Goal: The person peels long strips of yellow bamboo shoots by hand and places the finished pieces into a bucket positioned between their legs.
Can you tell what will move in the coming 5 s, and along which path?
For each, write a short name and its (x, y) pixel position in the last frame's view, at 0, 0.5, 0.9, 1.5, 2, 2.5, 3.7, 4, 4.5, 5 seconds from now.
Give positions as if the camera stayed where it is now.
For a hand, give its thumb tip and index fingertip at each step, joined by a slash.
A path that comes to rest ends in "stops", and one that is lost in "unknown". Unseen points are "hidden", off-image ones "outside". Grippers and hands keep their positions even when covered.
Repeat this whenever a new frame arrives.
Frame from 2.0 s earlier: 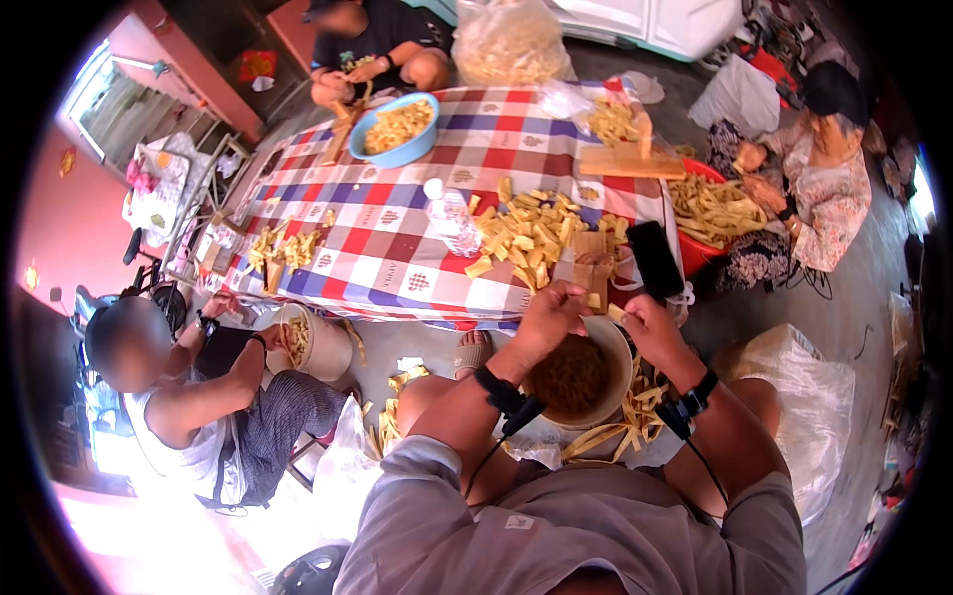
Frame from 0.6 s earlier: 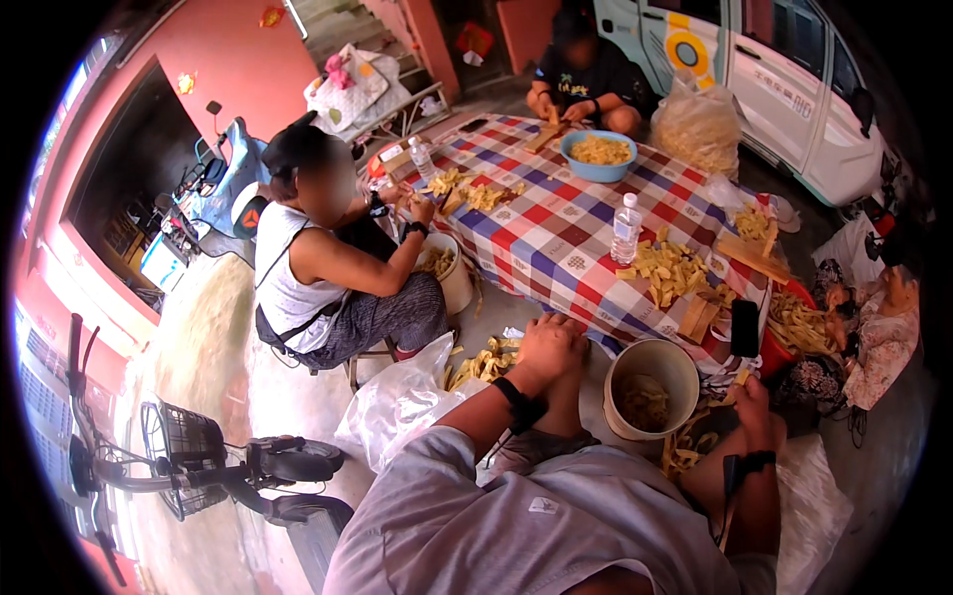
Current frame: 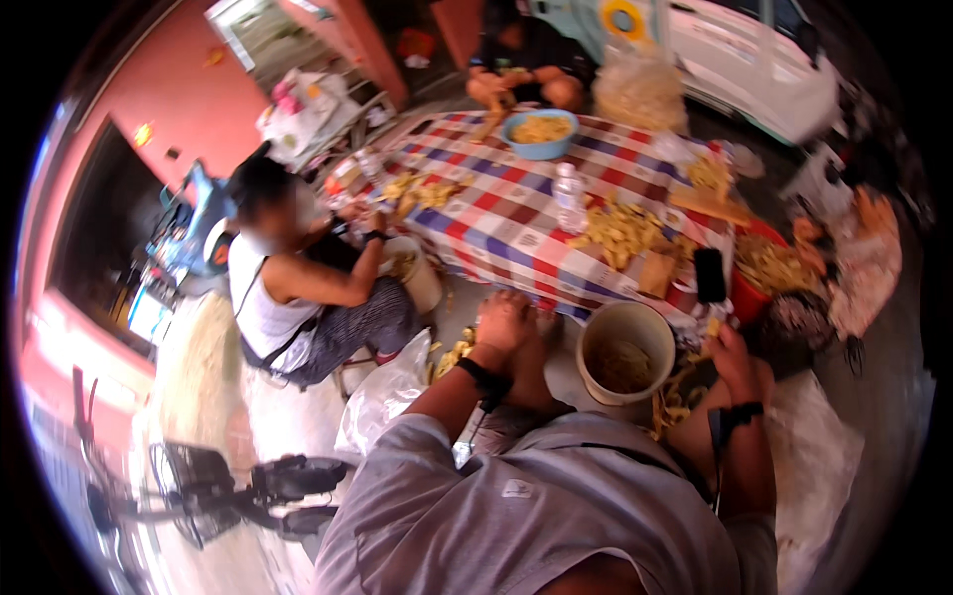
long yellow strip: (713, 327) (711, 330) (715, 332) (725, 341) (718, 341) (717, 340) (725, 345) (725, 347) (739, 330) (696, 256)
left hand: (532, 311)/(527, 305) (541, 310)/(535, 304) (547, 310)/(541, 302) (560, 309)/(557, 305) (546, 304)/(539, 298) (545, 302)/(538, 296) (552, 299)/(539, 294) (551, 301)/(538, 297) (572, 289)/(570, 281) (693, 272)/(702, 247)
right hand: (707, 339)/(706, 331) (708, 339)/(713, 344) (712, 340)/(713, 338) (720, 350)/(723, 347) (711, 350)/(712, 348) (717, 347)/(721, 348) (722, 355)/(727, 354) (721, 358)/(729, 358) (735, 338)/(733, 337) (704, 239)/(699, 237)

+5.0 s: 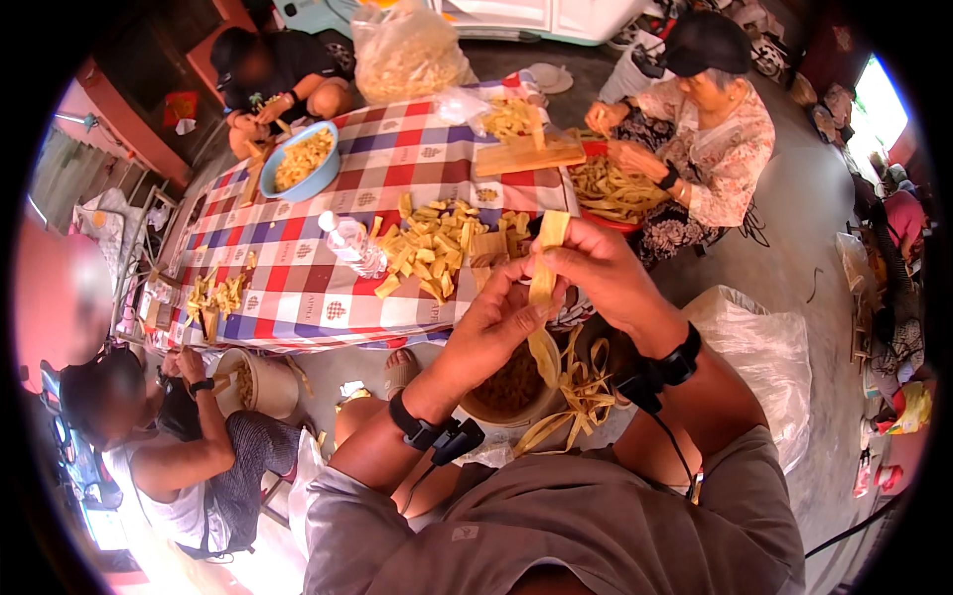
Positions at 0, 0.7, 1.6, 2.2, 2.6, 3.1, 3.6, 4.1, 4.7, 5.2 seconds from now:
long yellow strip: (543, 283) (512, 281) (489, 295) (508, 291) (485, 307) (504, 303) (501, 299) (500, 307) stops
left hand: (547, 310)/(547, 260) (510, 306)/(522, 298) (491, 301)/(507, 308) (504, 309)/(514, 308) (484, 300)/(507, 297) (496, 308)/(511, 290) (490, 305)/(488, 284) (497, 309)/(503, 294) (510, 315)/(519, 312) (492, 308)/(495, 297)
right hand: (547, 255)/(538, 252) (540, 262)/(538, 264) (504, 296)/(503, 288) (524, 279)/(528, 271) (503, 299)/(506, 303) (499, 309)/(492, 337) (516, 292)/(520, 287) (510, 302)/(506, 281) (518, 303)/(507, 285) (511, 299)/(505, 272)

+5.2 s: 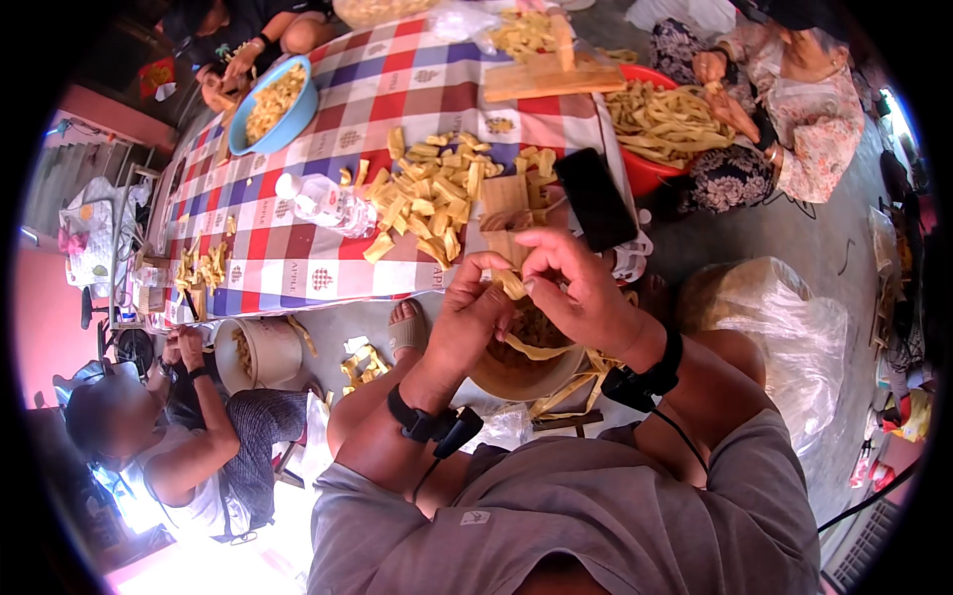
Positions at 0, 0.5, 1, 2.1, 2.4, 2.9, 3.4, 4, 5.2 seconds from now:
long yellow strip: (512, 287) (516, 292) (531, 284) (510, 265) (517, 266) (506, 287) (514, 306) (509, 275) (539, 243)
left hand: (506, 284)/(510, 269) (504, 295)/(507, 272) (515, 306)/(510, 253) (489, 268)/(500, 247) (488, 270)/(511, 284) (474, 289)/(500, 284) (513, 276)/(521, 279) (493, 247)/(494, 248) (479, 249)/(479, 239)
right hand: (532, 280)/(524, 242) (529, 285)/(527, 268) (548, 242)/(549, 256) (527, 272)/(532, 271) (540, 271)/(545, 280) (544, 283)/(548, 281) (529, 302)/(535, 298) (531, 272)/(537, 268) (537, 246)/(545, 232)

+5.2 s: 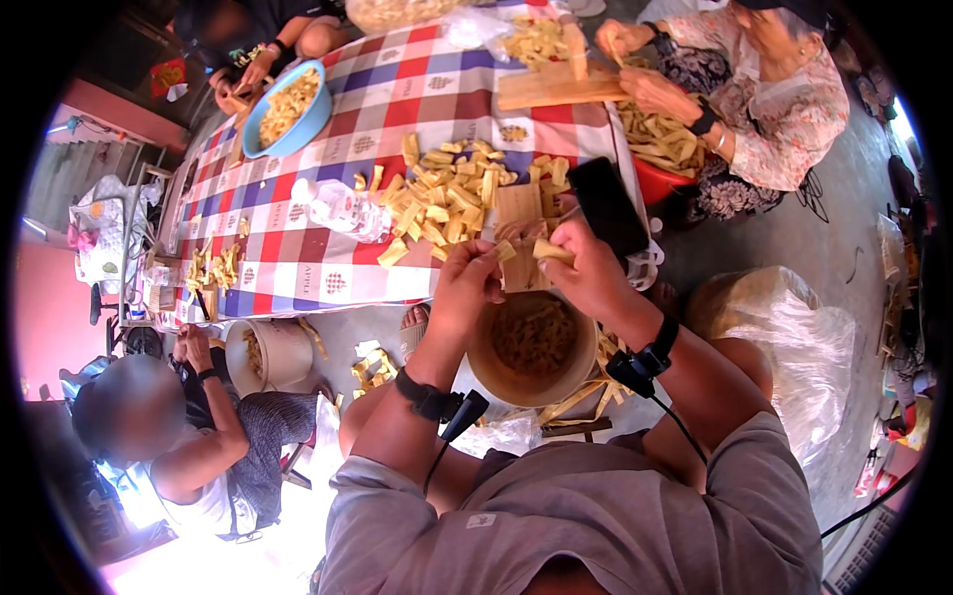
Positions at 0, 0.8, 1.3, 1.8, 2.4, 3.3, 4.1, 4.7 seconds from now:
long yellow strip: (551, 251) (555, 280) (537, 322) (588, 270) (546, 287) (517, 296) stops
small knotted yellow piece: (505, 251) (496, 268) (490, 284) (533, 339) hidden hidden hidden hidden
left hand: (492, 257)/(492, 247) (522, 288)/(524, 276) (511, 297)/(515, 304) (534, 328)/(535, 305) (536, 309)/(529, 288) (515, 308)/(532, 285) (517, 301)/(537, 310) (508, 304)/(532, 290)
right hand: (549, 255)/(557, 241) (530, 295)/(541, 317) (524, 328)/(535, 325) (571, 242)/(560, 277) (565, 253)/(561, 262) (543, 301)/(534, 288) (548, 279)/(552, 277) (541, 275)/(530, 293)

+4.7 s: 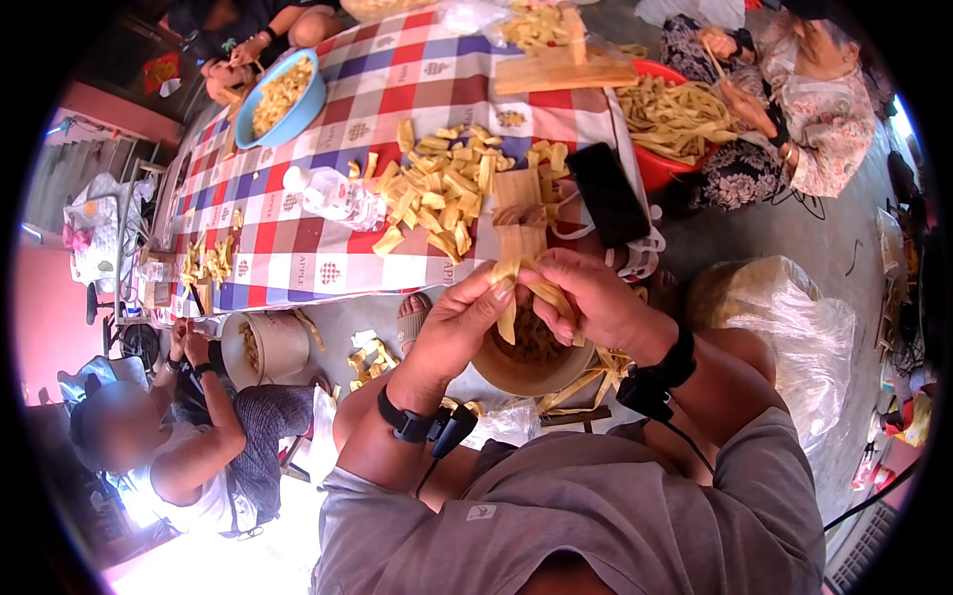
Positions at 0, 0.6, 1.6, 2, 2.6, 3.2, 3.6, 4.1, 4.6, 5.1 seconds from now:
long yellow strip: (518, 286) (544, 308) (522, 273) (520, 273) (530, 280) (526, 293) (525, 298) (544, 287) (542, 314) (494, 281)
left hand: (508, 291)/(534, 276) (536, 323)/(563, 304) (525, 285)/(532, 268) (532, 291)/(534, 274) (538, 295)/(548, 289) (526, 289)/(524, 275) (527, 292)/(518, 274) (540, 313)/(521, 237) (542, 313)/(551, 299) (504, 282)/(513, 276)
right hand: (543, 261)/(531, 280) (529, 306)/(524, 328) (547, 287)/(535, 262) (548, 287)/(534, 267) (556, 280)/(544, 253) (542, 296)/(533, 242) (545, 282)/(535, 258) (558, 256)/(557, 262) (536, 287)/(536, 288) (530, 277)/(543, 262)

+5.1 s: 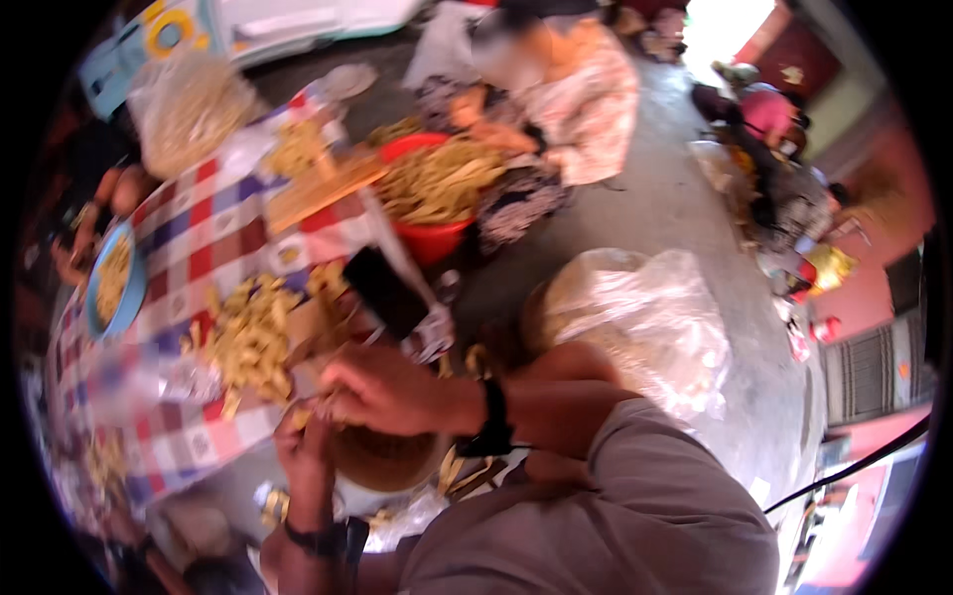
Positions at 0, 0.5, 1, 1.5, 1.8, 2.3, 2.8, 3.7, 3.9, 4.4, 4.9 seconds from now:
long yellow strip: (310, 414) (336, 407) (347, 415) (352, 405) (343, 420) (336, 407) (340, 379) (358, 362) (357, 358) (356, 398) (366, 382)
small knotted yellow piece: hidden hidden hidden hidden hidden hidden hidden (322, 374) (330, 384) (322, 406) hidden
left hand: (322, 409)/(327, 401) (321, 405)/(339, 390) (336, 420)/(355, 405) (340, 399)/(349, 395) (335, 394)/(339, 391) (315, 381)/(311, 374) (319, 382)/(320, 379) (311, 378)/(313, 372) (315, 392)/(318, 378) (333, 404)/(336, 398) (388, 419)/(368, 371)
right hand: (332, 401)/(338, 383) (354, 396)/(368, 397) (360, 414)/(368, 408) (357, 416)/(371, 405) (350, 420)/(352, 406) (352, 407)/(355, 399) (350, 368)/(351, 361) (358, 368)/(360, 352) (344, 375)/(351, 358) (347, 409)/(350, 409) (342, 349)/(344, 386)

